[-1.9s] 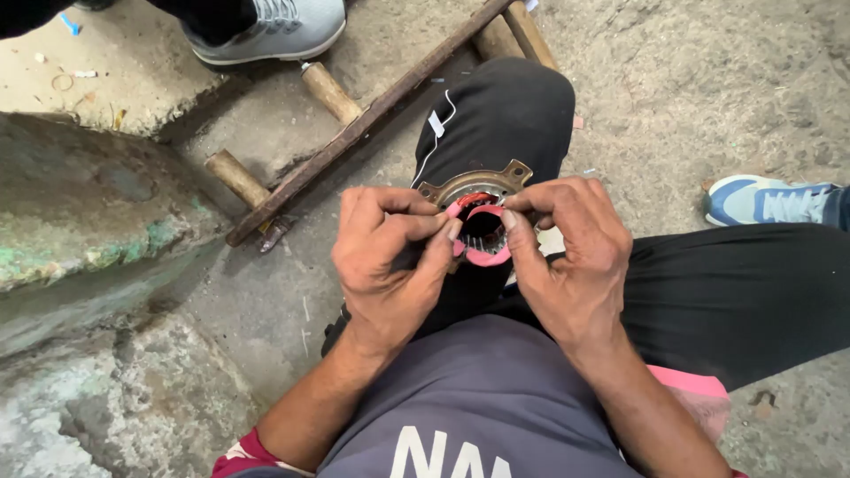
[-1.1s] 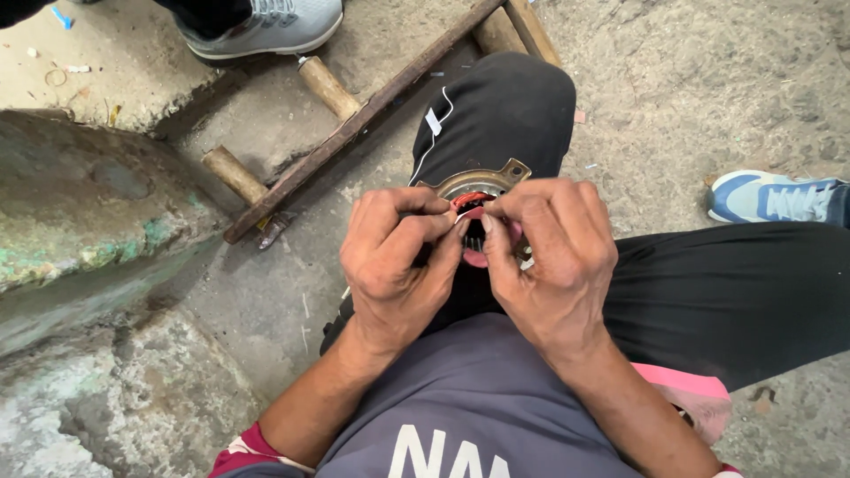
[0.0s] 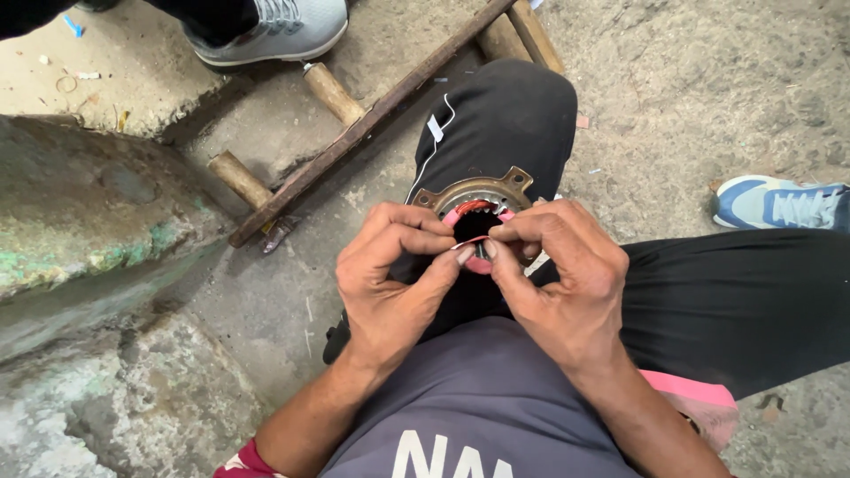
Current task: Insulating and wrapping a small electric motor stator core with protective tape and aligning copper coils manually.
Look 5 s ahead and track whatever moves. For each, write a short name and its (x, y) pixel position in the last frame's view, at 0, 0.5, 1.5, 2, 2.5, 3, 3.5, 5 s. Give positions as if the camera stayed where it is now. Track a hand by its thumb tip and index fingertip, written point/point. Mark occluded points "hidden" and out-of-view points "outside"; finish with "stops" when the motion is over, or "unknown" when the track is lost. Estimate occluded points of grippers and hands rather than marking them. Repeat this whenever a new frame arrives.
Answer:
motor stator in metal housing: (477, 227) (479, 230) (480, 231) (481, 232) (481, 237) (480, 241) stops
short strip of pink tape: (473, 240) (473, 220) (471, 213) (476, 212) (476, 217) (479, 220) (469, 227) (466, 219)
left hand: (465, 248)/(449, 241) (461, 229)/(447, 226) (467, 218)/(446, 233) (464, 218)/(442, 235) (461, 220)/(445, 232) (457, 228)/(442, 219) (454, 236)/(446, 216) (461, 227)/(449, 207)
right hand: (495, 240)/(503, 229) (492, 222)/(504, 219) (489, 217)/(508, 218) (484, 214)/(509, 205) (486, 221)/(494, 191) (485, 235)/(492, 201) (480, 226)/(486, 207) (475, 214)/(489, 204)

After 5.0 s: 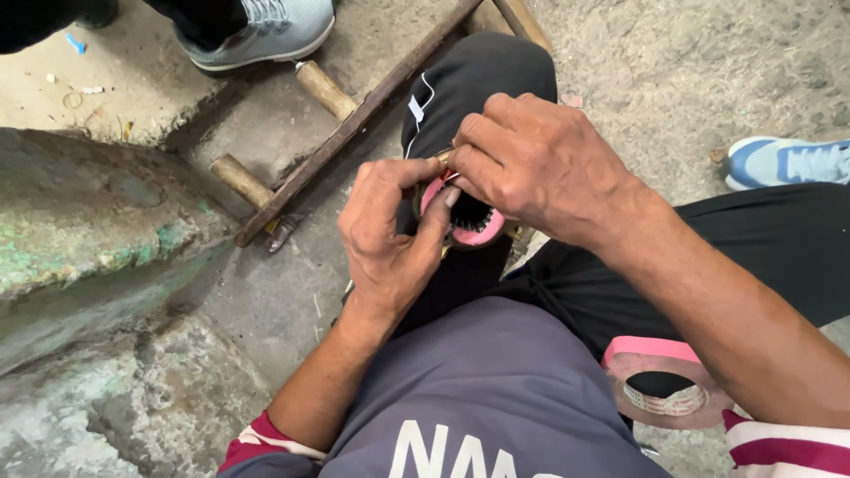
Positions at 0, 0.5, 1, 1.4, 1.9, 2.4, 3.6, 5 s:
short strip of pink tape: (452, 178) (466, 169) (473, 175) (478, 172) (479, 162) (472, 163) (449, 168) hidden
left hand: (448, 188)/(434, 166) (448, 161)/(444, 154) (459, 187)/(459, 155) (454, 179)/(454, 156) (453, 174)/(454, 150) (448, 178)/(447, 149) (441, 191)/(439, 159) (447, 173)/(459, 144)
right hand: (461, 174)/(473, 162) (479, 180)/(474, 143) (487, 183)/(498, 146) (490, 178)/(499, 145) (489, 166)/(500, 127) (483, 168)/(489, 156) (468, 174)/(494, 171) (476, 170)/(475, 144)

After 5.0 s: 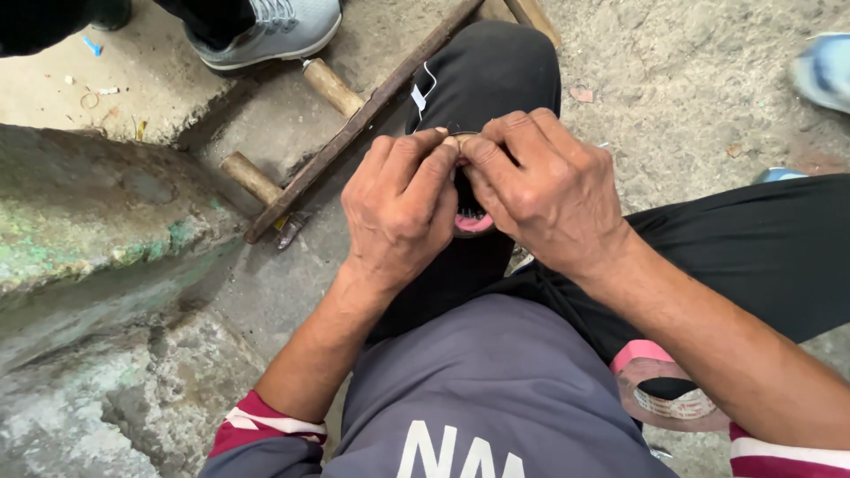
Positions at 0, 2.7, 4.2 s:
motor stator in metal housing: (470, 187) (509, 196) hidden
left hand: (441, 167)/(452, 137) (286, 205)/(263, 234) (506, 154)/(500, 140)
right hand: (471, 164)/(469, 137) (815, 171)/(835, 152) unknown

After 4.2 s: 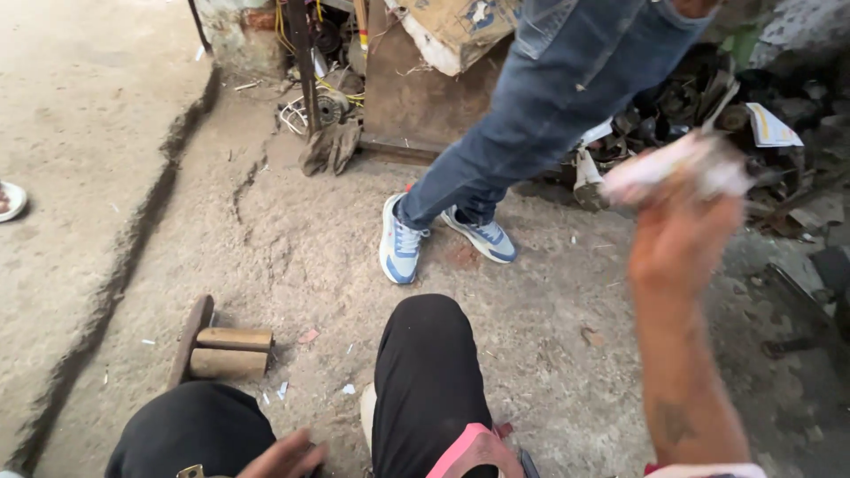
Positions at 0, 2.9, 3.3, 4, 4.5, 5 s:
left hand: (290, 441)/(273, 441) outside outside outside outside outside
right hand: (694, 162)/(688, 148) (442, 424)/(437, 388) outside/(266, 471) (260, 418)/(265, 408) (244, 455)/(242, 446) (272, 421)/(279, 429)

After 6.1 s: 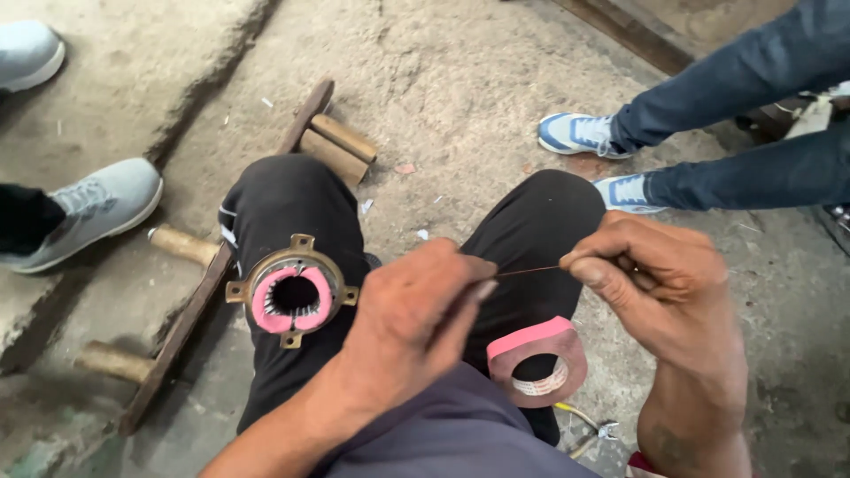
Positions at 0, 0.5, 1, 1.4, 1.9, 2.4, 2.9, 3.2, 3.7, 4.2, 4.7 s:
thin copper wire: (527, 271) (523, 299) (483, 296) (473, 302) (452, 301) (428, 281) (405, 262) (392, 251) (382, 259) (372, 267) hidden
left hand: (488, 296)/(492, 276) (511, 315)/(507, 304) (460, 307)/(462, 302) (458, 313)/(459, 306) (452, 316)/(445, 309) (425, 300)/(419, 290) (399, 284)/(396, 271) (380, 281)/(383, 265) (364, 274)/(363, 259) (362, 278)/(360, 262) (354, 275)/(357, 258)
right hand: (568, 271)/(570, 263) (533, 294)/(541, 279) (506, 313)/(526, 267) (471, 306)/(490, 280) (472, 296)/(464, 297) (449, 262)/(445, 254) (429, 291)/(426, 295) (410, 257)/(403, 245) (399, 288)/(386, 290) (390, 272)/(375, 238) (384, 274)/(375, 274)

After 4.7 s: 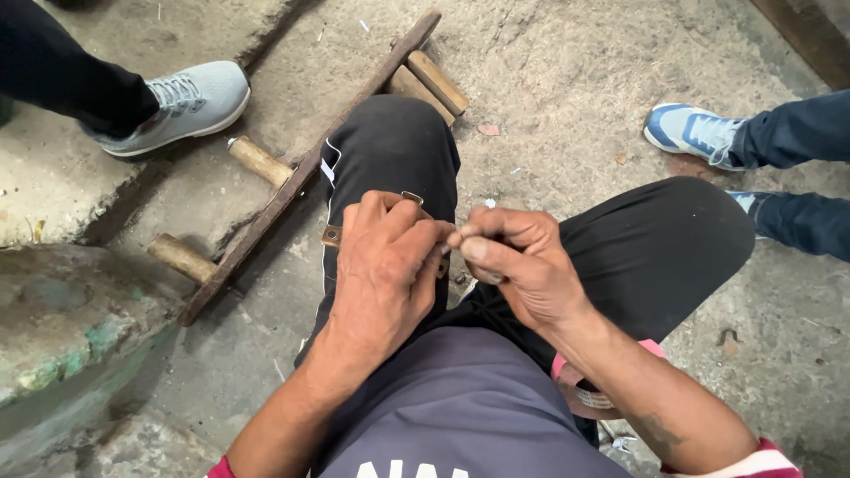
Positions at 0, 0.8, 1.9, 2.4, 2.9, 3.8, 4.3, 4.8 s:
motor stator in metal housing: (389, 246) (389, 246) (389, 246) (399, 251) (407, 256) (345, 264) stops
left hand: (443, 246)/(452, 229) (444, 242)/(448, 227) (432, 242)/(438, 187) (431, 251)/(445, 210) (430, 242)/(439, 210) (295, 234)/(297, 206) (312, 291)/(308, 255) (324, 329)/(326, 305)
right hand: (469, 251)/(459, 248) (485, 272)/(479, 274) (458, 242)/(445, 216) (460, 254)/(457, 237) (454, 244)/(454, 232) (365, 226)/(350, 189) (365, 204)/(354, 190) (357, 313)/(322, 288)

